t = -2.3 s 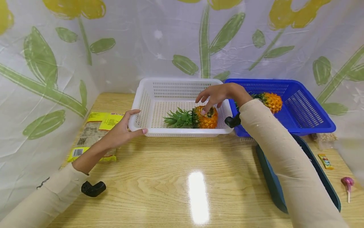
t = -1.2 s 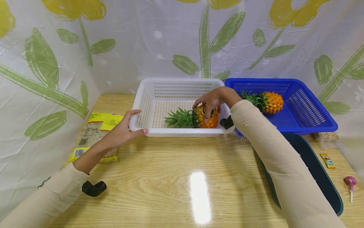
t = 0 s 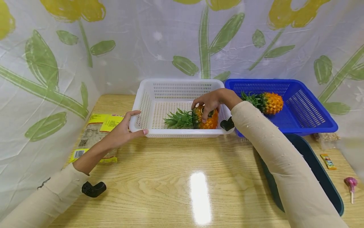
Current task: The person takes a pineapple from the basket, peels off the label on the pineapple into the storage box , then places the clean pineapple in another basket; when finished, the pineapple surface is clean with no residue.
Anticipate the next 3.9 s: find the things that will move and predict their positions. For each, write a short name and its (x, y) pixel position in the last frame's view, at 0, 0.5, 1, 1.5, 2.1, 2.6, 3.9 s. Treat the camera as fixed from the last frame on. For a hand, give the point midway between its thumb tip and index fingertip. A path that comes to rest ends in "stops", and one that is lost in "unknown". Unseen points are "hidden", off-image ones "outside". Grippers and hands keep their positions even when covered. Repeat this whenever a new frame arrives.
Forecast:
small orange pineapple with green crown: (196, 118) (194, 113) (198, 109) (201, 111) (203, 123) (206, 134) (208, 174)
round black and yellow label: (209, 113) (208, 106) (211, 101) (216, 102) (220, 115) (225, 127) (222, 168)
right hand: (192, 116) (190, 109) (194, 104) (199, 106) (200, 118) (203, 130) (207, 170)

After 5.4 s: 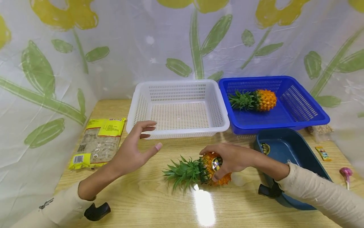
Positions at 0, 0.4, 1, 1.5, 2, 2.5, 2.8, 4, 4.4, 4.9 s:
left hand: (155, 134) (174, 150) (187, 170) (186, 172) stops
right hand: (201, 165) (202, 165) (201, 165) (200, 164) (201, 161) (209, 156) (212, 159) stops

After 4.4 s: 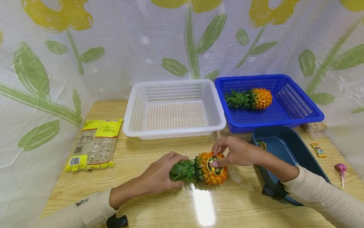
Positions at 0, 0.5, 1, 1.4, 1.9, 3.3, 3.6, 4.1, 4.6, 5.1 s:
round black and yellow label: (215, 165) (215, 164) (219, 155) (228, 155) (246, 151) (275, 160) stops
right hand: (209, 160) (211, 158) (216, 153) (224, 152) (239, 146) (267, 154) (267, 156) (267, 152) (262, 148) (234, 150)

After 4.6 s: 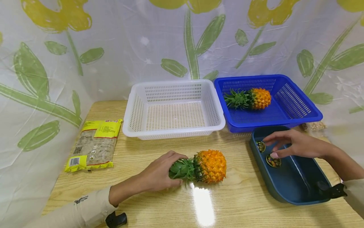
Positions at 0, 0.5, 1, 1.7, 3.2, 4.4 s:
small orange pineapple with green crown: (200, 167) (199, 166) (199, 165) (197, 167) (219, 154) (258, 108)
left hand: (180, 169) (180, 168) (180, 167) (180, 167) (167, 140) (155, 134)
right hand: (262, 147) (234, 150) (206, 156) (194, 168) (218, 150) (255, 107)

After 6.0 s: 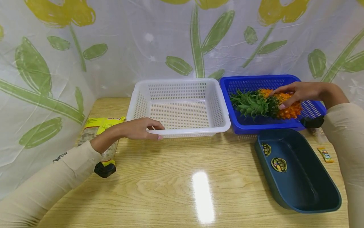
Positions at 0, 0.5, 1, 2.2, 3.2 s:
small orange pineapple with green crown: (274, 106) (273, 110) (272, 114) (270, 115) (268, 115)
right hand: (269, 101) (265, 104) (263, 107) (260, 108) (260, 109)

